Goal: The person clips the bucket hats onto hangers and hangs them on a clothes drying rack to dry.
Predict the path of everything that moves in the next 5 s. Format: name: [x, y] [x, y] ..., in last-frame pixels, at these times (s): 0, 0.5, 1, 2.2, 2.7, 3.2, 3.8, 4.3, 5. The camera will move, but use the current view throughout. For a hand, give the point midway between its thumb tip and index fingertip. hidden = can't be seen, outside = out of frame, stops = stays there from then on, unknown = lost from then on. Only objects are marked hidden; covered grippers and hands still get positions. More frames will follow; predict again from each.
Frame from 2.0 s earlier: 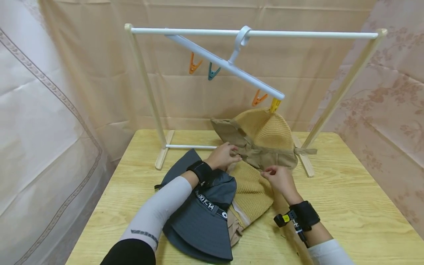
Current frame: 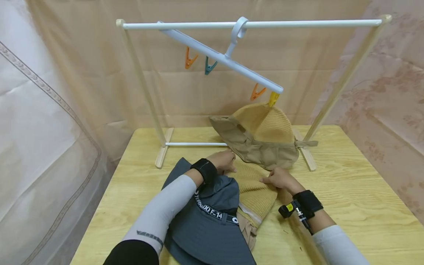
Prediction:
straw bucket hat with beige fabric brim: [252, 198] [252, 198] [252, 197] [252, 196] [252, 196] [252, 196] [251, 195] [250, 193] [250, 186]
right hand: [267, 181] [268, 183] [265, 185] [264, 183] [264, 183] [266, 184] [269, 185] [269, 182] [271, 171]

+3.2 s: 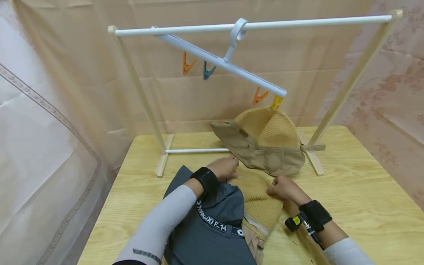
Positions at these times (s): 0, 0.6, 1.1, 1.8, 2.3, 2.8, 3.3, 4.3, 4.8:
straw bucket hat with beige fabric brim: [257, 205] [256, 204] [256, 202] [255, 195] [254, 189] [251, 185] [249, 180] [242, 169] [239, 166]
left hand: [241, 172] [239, 168] [238, 164] [234, 156] [229, 151] [225, 148] [221, 144] [217, 138] [217, 135]
right hand: [272, 191] [275, 193] [275, 190] [276, 178] [267, 166] [264, 158] [259, 149] [255, 137] [253, 132]

